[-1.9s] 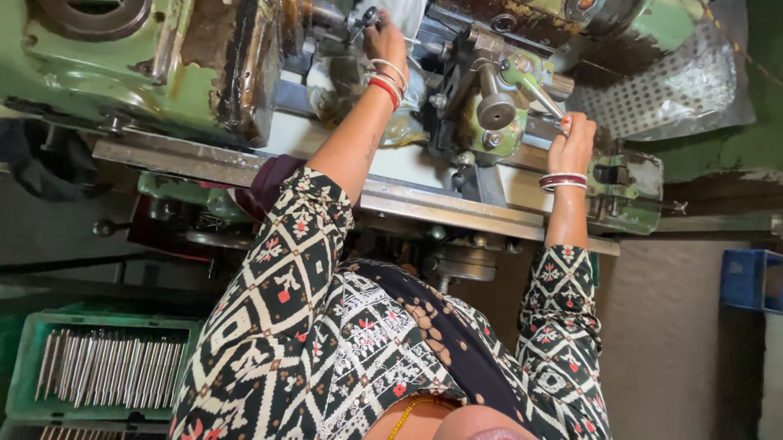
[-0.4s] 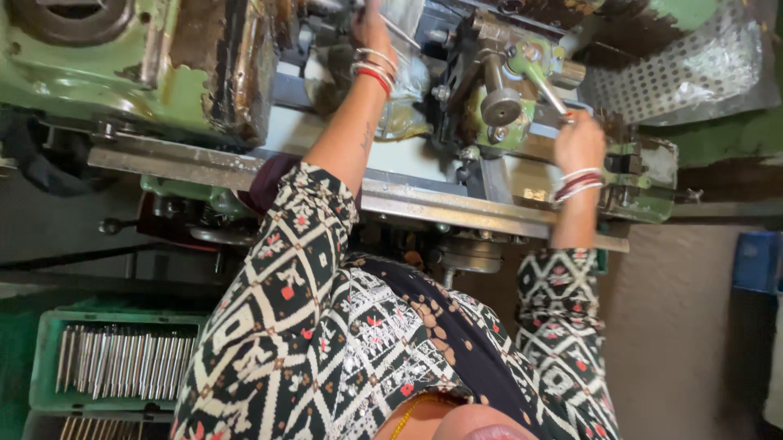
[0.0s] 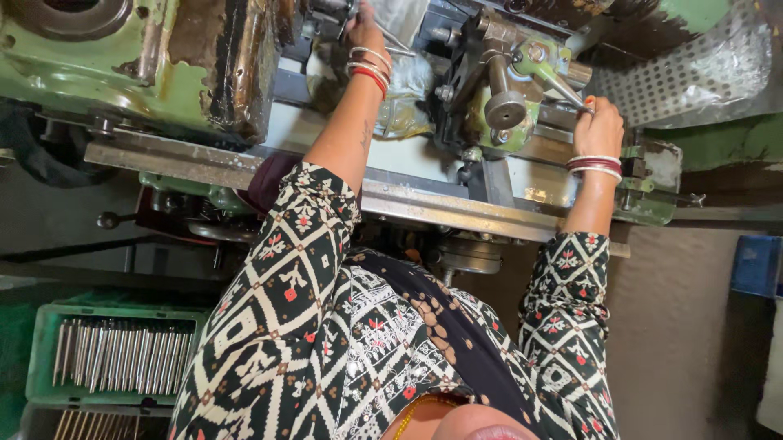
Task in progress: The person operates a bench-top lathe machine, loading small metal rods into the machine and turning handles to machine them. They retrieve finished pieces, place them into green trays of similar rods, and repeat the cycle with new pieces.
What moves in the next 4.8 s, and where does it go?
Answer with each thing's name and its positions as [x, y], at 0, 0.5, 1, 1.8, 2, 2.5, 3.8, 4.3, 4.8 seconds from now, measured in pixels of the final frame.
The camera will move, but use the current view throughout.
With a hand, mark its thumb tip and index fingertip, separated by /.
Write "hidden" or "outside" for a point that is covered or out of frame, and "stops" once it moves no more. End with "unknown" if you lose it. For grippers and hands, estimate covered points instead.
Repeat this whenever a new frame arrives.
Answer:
steel lever with black ball knob: [562, 86] [547, 101] [558, 92] stops
small steel ring clamp: hidden hidden hidden hidden [102, 113] [201, 260] [196, 258] [293, 204] [383, 198]
thin steel rod: [401, 51] [397, 54] [393, 57] [207, 93] [123, 110] [171, 292] [190, 283] [102, 335] hidden
right hand: [587, 109]/[587, 102] [571, 123]/[570, 122] [664, 191]/[681, 168] [542, 239]/[545, 227] [431, 232]/[433, 222] [215, 238]/[217, 248] [216, 246]/[215, 255] [304, 197]/[302, 201] [394, 196]/[387, 201]

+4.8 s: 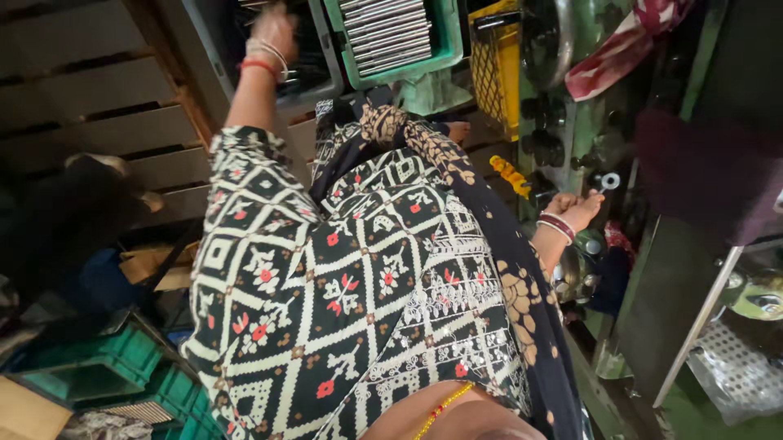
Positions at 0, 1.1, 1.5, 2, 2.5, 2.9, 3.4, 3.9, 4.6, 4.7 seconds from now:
small steel ring clamp: [609, 182] [603, 51] [614, 75] [606, 80] [610, 99] outside [638, 60] [756, 87] outside outside
thin steel rod: hidden [539, 69] [550, 87] [606, 85] [606, 100] outside [657, 62] outside outside outside
right hand: [613, 192]/[600, 184] [605, 63]/[586, 72] [624, 100]/[631, 93] [606, 90]/[576, 116] [599, 113]/[578, 111] [610, 158]/[598, 157] [670, 209]/[664, 203] outside [743, 320]/[759, 316] [757, 320]/[758, 316]

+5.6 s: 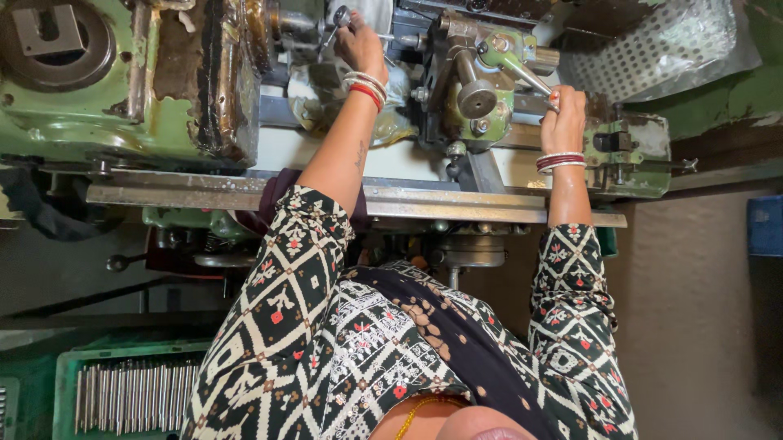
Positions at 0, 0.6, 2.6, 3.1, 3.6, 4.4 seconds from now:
small steel ring clamp: [343, 17] [325, 20] hidden hidden hidden hidden
thin steel rod: [383, 37] [375, 36] hidden hidden hidden [150, 365]
thin steel rod: [382, 55] [366, 40] hidden [384, 40] hidden hidden
right hand: [559, 99]/[555, 88] [555, 101]/[552, 101] [548, 122]/[553, 110] [705, 213]/[709, 204] [567, 232]/[573, 216] [252, 245]/[258, 258]

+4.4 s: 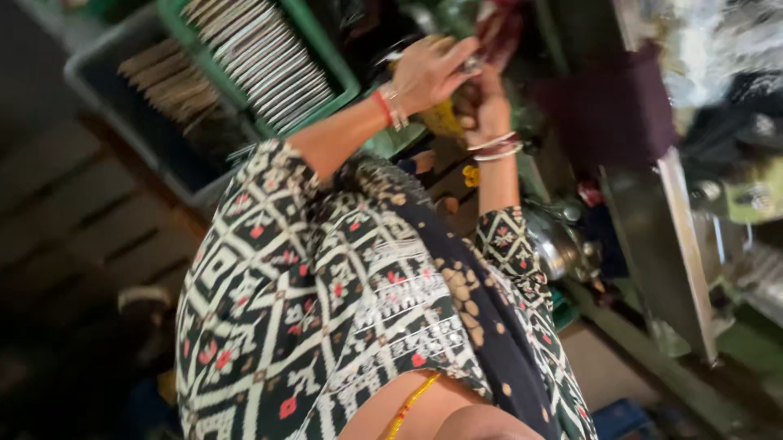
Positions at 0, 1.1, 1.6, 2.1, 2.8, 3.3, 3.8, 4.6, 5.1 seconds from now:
small steel ring clamp: [471, 64] [572, 132] [571, 173] [557, 192] [551, 128] [545, 120] [486, 63] [449, 52] [446, 111]
thin steel rod: hidden hidden hidden hidden hidden hidden hidden [440, 60] [447, 41]
right hand: [486, 56]/[474, 72] [581, 128]/[566, 126] [578, 181]/[562, 178] [563, 196]/[548, 195] [562, 135]/[547, 139] [555, 128]/[540, 132] [487, 58]/[476, 62] [477, 56]/[467, 56] [460, 106]/[439, 134]

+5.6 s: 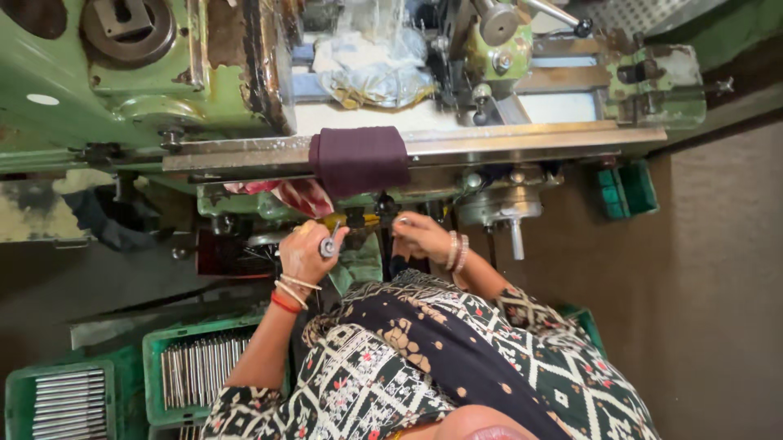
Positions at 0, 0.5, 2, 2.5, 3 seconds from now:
small steel ring clamp: [328, 247] hidden outside outside [359, 8]
thin steel rod: hidden outside outside outside [404, 34]
thin steel rod: [325, 247] [387, 16] [403, 18] [400, 13] [397, 20]
left hand: [351, 231]/[326, 246] outside outside outside outside
right hand: [397, 226]/[397, 232] outside [578, 26]/[576, 17] [574, 28]/[568, 33] [578, 35]/[578, 27]

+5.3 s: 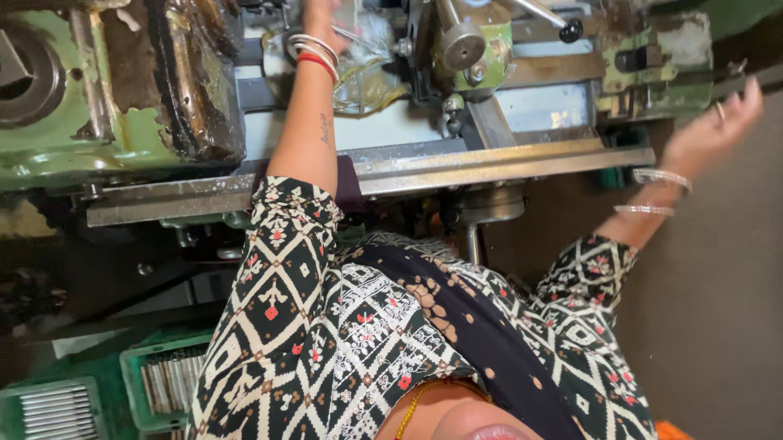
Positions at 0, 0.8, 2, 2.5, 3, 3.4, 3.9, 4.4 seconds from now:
small steel ring clamp: hidden [53, 212] [248, 273] [337, 204] [407, 182] [379, 177] [296, 224] [266, 233]
thin steel rod: [350, 35] [81, 202] [239, 304] hidden hidden hidden hidden hidden
thin steel rod: hidden hidden hidden hidden hidden hidden [251, 265] [286, 271]
left hand: outside [85, 213]/[47, 206] [257, 270]/[240, 269] unknown
right hand: [745, 92]/[761, 68] [474, 211]/[481, 198] [260, 264]/[264, 267] [350, 196]/[351, 200] [418, 179]/[418, 184] [394, 175]/[395, 182] [311, 222]/[312, 231] [290, 232]/[290, 230]

